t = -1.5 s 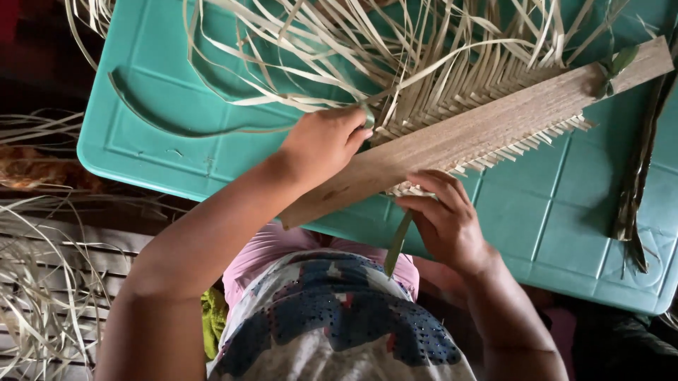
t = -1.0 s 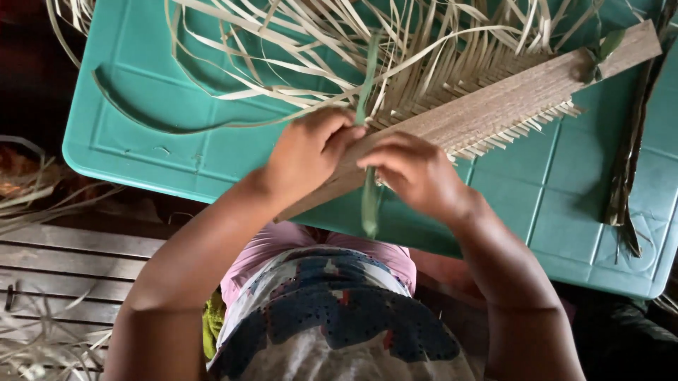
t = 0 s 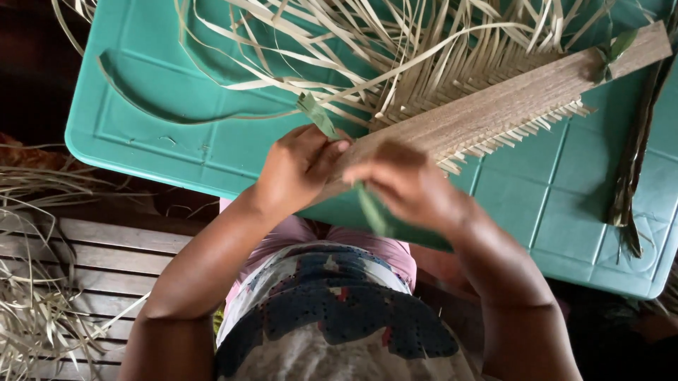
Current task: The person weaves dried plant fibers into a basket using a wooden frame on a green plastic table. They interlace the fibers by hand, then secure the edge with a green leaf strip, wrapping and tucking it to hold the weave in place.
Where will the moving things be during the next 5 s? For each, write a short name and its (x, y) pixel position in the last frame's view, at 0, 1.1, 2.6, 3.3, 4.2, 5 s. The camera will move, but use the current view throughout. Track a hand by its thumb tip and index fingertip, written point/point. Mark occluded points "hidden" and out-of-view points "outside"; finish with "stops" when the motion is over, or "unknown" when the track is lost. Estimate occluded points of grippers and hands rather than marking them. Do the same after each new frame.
green leaf strip: (362, 193) (378, 197) (377, 180) (378, 178) (393, 169) (386, 162)
wooden slat frame with woven fibers: (479, 119) (478, 111) (491, 101) (488, 98) (484, 109) (498, 104)
left hand: (350, 138)/(335, 152) (369, 172)/(364, 181) (371, 179)/(377, 172) (373, 181)/(379, 172) (381, 171)/(386, 167) (380, 164)/(386, 151)
right hand: (359, 178)/(346, 182) (361, 137)/(350, 130) (398, 173)/(395, 172) (579, 107)/(603, 92) (549, 128)/(561, 146) (385, 165)/(387, 163)

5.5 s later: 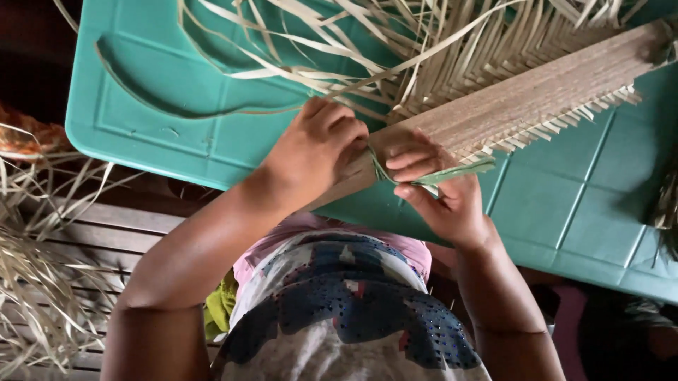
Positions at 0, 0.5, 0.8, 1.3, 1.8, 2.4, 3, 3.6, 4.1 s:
green leaf strip: (379, 169) (377, 164) (376, 163) (380, 170) (381, 170) (385, 151) (384, 165) (380, 170) (376, 170)
wooden slat frame with woven fibers: (493, 112) (496, 112) (497, 110) (502, 111) (500, 116) (507, 112) (502, 121) stops
left hand: (364, 139)/(364, 134) (374, 142)/(364, 138) (375, 138)/(362, 134) (372, 151)/(369, 140) (373, 147)/(365, 149) (375, 160)/(362, 152) (379, 157)/(369, 150) (375, 159)/(371, 153) (373, 157)/(364, 151)
right hand: (395, 186)/(395, 181) (394, 187)/(397, 186) (390, 192)/(396, 195) (397, 183)/(398, 185) (390, 187)/(395, 191) (403, 126)/(419, 129) (398, 179)/(402, 127) (389, 179)/(370, 161) (365, 231)/(356, 232)

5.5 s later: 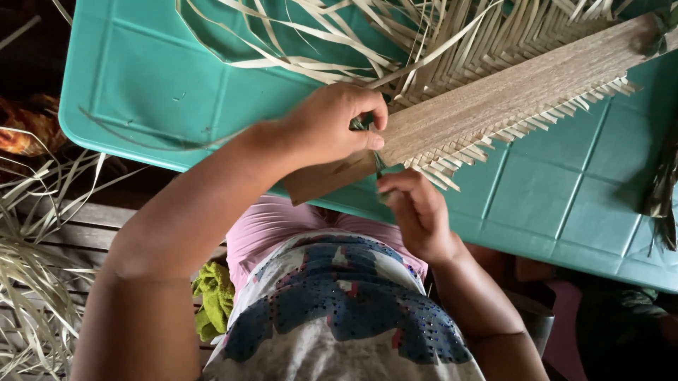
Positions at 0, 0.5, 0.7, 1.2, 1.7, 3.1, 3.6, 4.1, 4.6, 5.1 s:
green leaf strip: (378, 161) (379, 180) (379, 180) (379, 181) (397, 150) (381, 156) (368, 163) (388, 123) (383, 152) (377, 171)
left hand: (383, 141)/(379, 127) (380, 143)/(387, 100) (383, 141)/(387, 110) (384, 142)/(384, 116) (374, 135)/(383, 118) (402, 101)/(366, 111) (403, 93)/(362, 110) (371, 131)/(352, 121) (364, 134)/(356, 139) (365, 152)/(357, 152)
right hand: (396, 193)/(379, 187) (445, 166)/(428, 161) (449, 157)/(445, 153) (405, 177)/(404, 171) (393, 167)/(389, 173) (396, 173)/(387, 178) (387, 171)/(382, 177) (395, 150)/(388, 158) (394, 148)/(394, 152) (388, 156)/(376, 155)

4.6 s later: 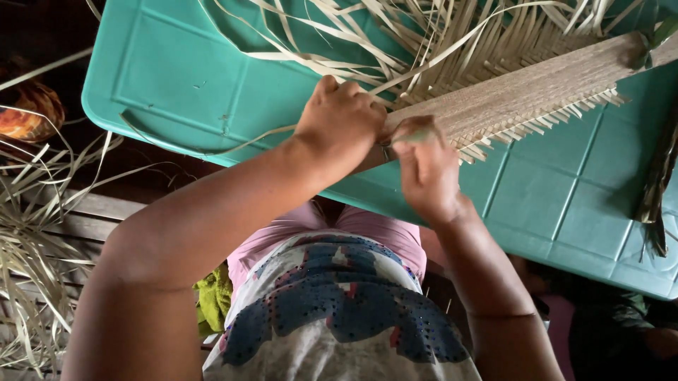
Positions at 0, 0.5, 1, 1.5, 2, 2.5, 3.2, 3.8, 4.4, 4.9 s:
green leaf strip: (388, 145) (381, 163) (377, 139) (380, 119) (378, 120) (367, 120) (370, 132) (376, 125) (374, 126) (374, 136)
left hand: (370, 128)/(363, 132) (371, 145)/(363, 145) (365, 144)/(366, 142) (377, 145)/(367, 142) (367, 143)/(362, 135) (368, 137)/(371, 133) (375, 143)/(371, 142) (371, 144)/(370, 118) (368, 145)/(374, 108) (348, 121)/(355, 119)
right hand: (399, 139)/(398, 143) (392, 149)/(382, 146) (388, 131)/(386, 126) (385, 129)/(389, 119) (391, 140)/(384, 140) (392, 137)/(385, 135) (387, 132)/(388, 131) (387, 132)/(389, 134) (379, 139)/(386, 142) (396, 150)/(392, 147)

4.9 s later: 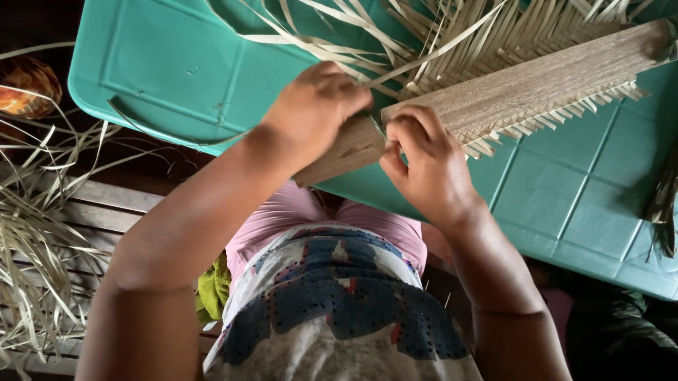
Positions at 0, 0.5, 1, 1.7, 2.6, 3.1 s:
green leaf strip: (378, 128) (384, 136) (385, 137) (389, 138) (391, 139) (395, 141)
left hand: (350, 112)/(358, 109) (334, 110)/(358, 102) (390, 121)/(378, 128) (383, 124)/(369, 128) stops
right hand: (401, 144)/(396, 141) (404, 150)/(403, 150) (401, 140)/(400, 131) (408, 139)/(411, 145) stops

